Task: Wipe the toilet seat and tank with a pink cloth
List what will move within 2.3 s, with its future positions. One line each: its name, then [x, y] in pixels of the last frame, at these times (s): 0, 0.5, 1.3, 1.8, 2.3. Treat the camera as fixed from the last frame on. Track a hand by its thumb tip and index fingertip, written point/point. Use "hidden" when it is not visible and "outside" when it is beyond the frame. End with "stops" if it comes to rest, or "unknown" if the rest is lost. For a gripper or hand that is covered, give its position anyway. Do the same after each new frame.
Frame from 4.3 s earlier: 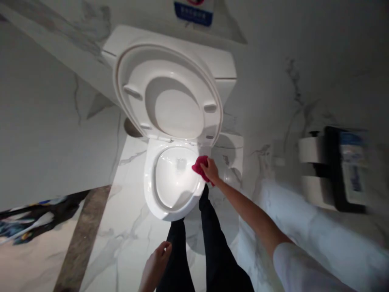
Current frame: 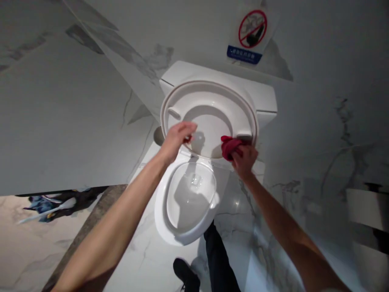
pink cloth: [232, 148] [256, 195] [211, 191] [239, 155] [205, 155]
white toilet seat: [208, 126] [196, 166] [182, 209] [186, 207] [186, 209]
right hand: [229, 151]/[228, 151] [258, 192]/[260, 187] [208, 193]/[212, 192] [229, 157]/[231, 158] [202, 158]/[198, 156]

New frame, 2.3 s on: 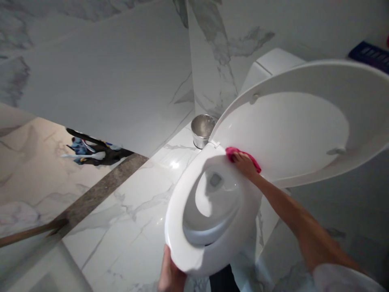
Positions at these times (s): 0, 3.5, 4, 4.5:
pink cloth: [243, 158] [343, 183] [288, 78] [252, 205]
white toilet seat: [211, 207] hidden [264, 166] [274, 136]
white toilet lid: [298, 126] hidden [261, 157] [282, 130]
right hand: [240, 160]/[235, 157] [362, 172]/[348, 173] [293, 74]/[285, 72] [252, 205]/[247, 199]

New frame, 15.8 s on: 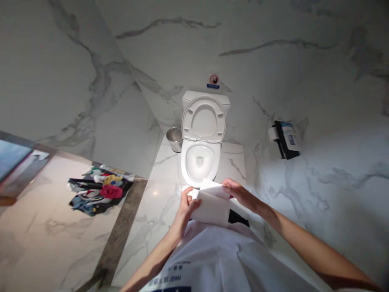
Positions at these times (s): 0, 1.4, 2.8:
white toilet paper roll: [211, 204] [217, 237] [221, 224]
left hand: [198, 199]/[194, 192] [209, 207]/[205, 219] [220, 199]/[207, 205]
right hand: [221, 191]/[221, 192] [192, 175]/[194, 178] [225, 208]/[223, 195]

